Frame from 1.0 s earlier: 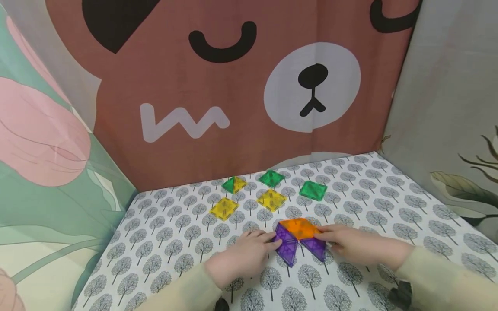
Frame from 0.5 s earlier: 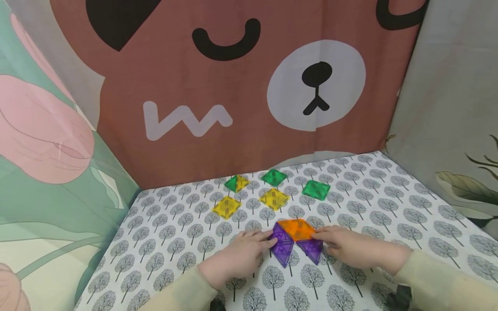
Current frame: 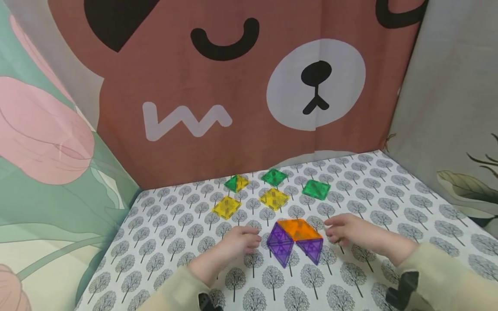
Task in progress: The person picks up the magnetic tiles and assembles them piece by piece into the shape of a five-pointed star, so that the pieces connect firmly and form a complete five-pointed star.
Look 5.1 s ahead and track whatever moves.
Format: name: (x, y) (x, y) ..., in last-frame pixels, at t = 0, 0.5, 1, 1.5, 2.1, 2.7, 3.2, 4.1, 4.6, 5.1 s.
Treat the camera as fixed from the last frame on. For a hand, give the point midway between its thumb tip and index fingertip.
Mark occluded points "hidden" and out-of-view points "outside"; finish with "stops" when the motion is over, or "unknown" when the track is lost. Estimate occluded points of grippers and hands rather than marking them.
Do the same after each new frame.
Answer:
right hand: (329, 228) (329, 232) (329, 231) (325, 232) (318, 235) (316, 237) (317, 235) (315, 235) stops

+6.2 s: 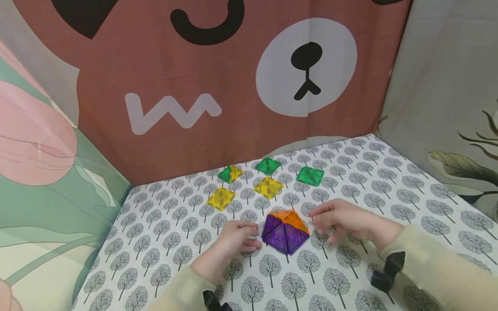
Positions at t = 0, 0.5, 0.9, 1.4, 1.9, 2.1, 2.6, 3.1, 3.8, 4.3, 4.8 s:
yellow magnetic tile pair: (268, 187) (268, 187) (268, 187) (268, 188) (270, 192) (270, 193) (274, 194) (279, 203) (280, 205) stops
left hand: (260, 229) (249, 187) (249, 181) (253, 182) (259, 191) (260, 193) (262, 194) (266, 203) (268, 208) stops
right hand: (314, 217) (304, 179) (289, 180) (288, 180) (286, 187) (286, 188) (289, 189) (295, 199) (295, 203) stops

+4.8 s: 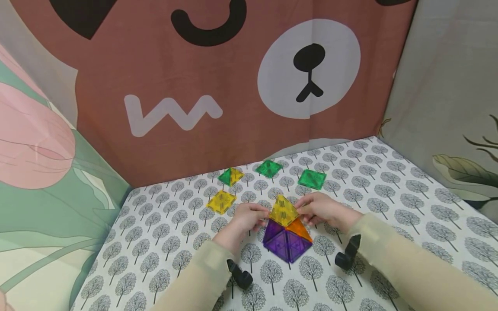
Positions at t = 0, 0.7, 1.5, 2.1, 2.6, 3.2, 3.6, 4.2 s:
yellow magnetic tile pair: (283, 212) (283, 212) (274, 213) (265, 225) (262, 229) stops
green magnetic tile pair: (312, 179) (312, 179) (312, 179) (312, 179) (312, 179) (312, 179) (303, 180) (272, 197)
left hand: (271, 213) (267, 215) (260, 217) (254, 241) (254, 246) (234, 217) (242, 198) (255, 197)
right hand: (297, 210) (316, 224) (321, 224) (319, 205) (314, 204) (330, 176) (316, 182) (291, 192)

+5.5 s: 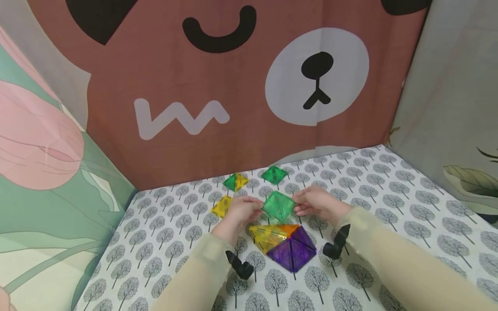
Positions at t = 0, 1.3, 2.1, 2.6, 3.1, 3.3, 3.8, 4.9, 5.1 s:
yellow magnetic tile pair: (267, 238) (267, 238) (267, 238) (267, 238) (265, 243) (264, 245) (266, 256) (272, 263) (272, 263)
green magnetic tile pair: (279, 206) (286, 217) (286, 221) (284, 222) (283, 223) (279, 222) (262, 230) (257, 241) (257, 241)
left hand: (265, 205) (272, 217) (274, 220) (271, 222) (263, 231) (260, 234) (256, 254) (205, 217) (205, 210)
right hand: (295, 201) (304, 217) (302, 222) (303, 224) (322, 242) (324, 240) (312, 221) (289, 198) (270, 196)

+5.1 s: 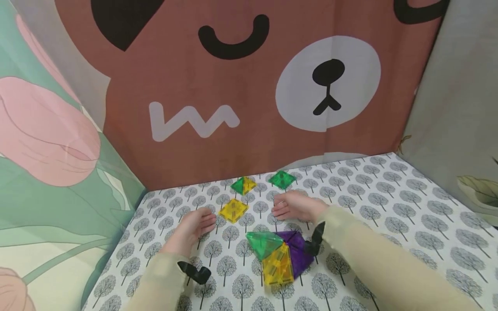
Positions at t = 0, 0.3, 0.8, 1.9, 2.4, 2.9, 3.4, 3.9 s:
yellow magnetic tile pair: (233, 210) (233, 210) (238, 211) (277, 213) (283, 223) stops
left hand: (212, 211) (215, 207) (224, 210) (264, 212) (270, 222) (272, 226) stops
right hand: (277, 200) (259, 197) (258, 201) (295, 208) (302, 220) (300, 223) (299, 227) (310, 230)

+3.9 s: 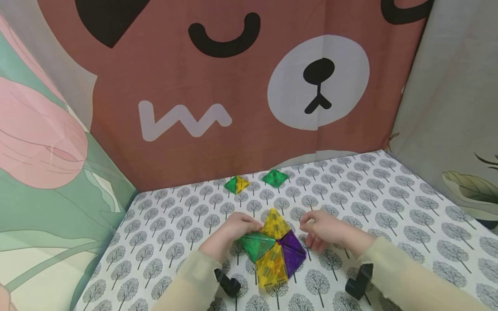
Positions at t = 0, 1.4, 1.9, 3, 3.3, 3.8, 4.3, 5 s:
purple and orange magnetic tile assembly: (289, 251) (280, 238) stops
yellow magnetic tile pair: (272, 267) (287, 262) (290, 259) stops
green magnetic tile pair: (256, 245) (259, 262) (263, 264) stops
yellow magnetic tile pair: (275, 225) (252, 236) stops
green and yellow magnetic tile pair: (237, 184) (237, 184) (237, 184) (237, 184) (237, 184) (240, 190) (255, 207) (268, 213)
left hand: (263, 227) (245, 254) (245, 257) (222, 187) (224, 184) (226, 188) (245, 207) (256, 211)
right hand: (302, 228) (307, 217) (300, 213) (259, 174) (257, 172) (260, 176) (275, 197) (285, 208)

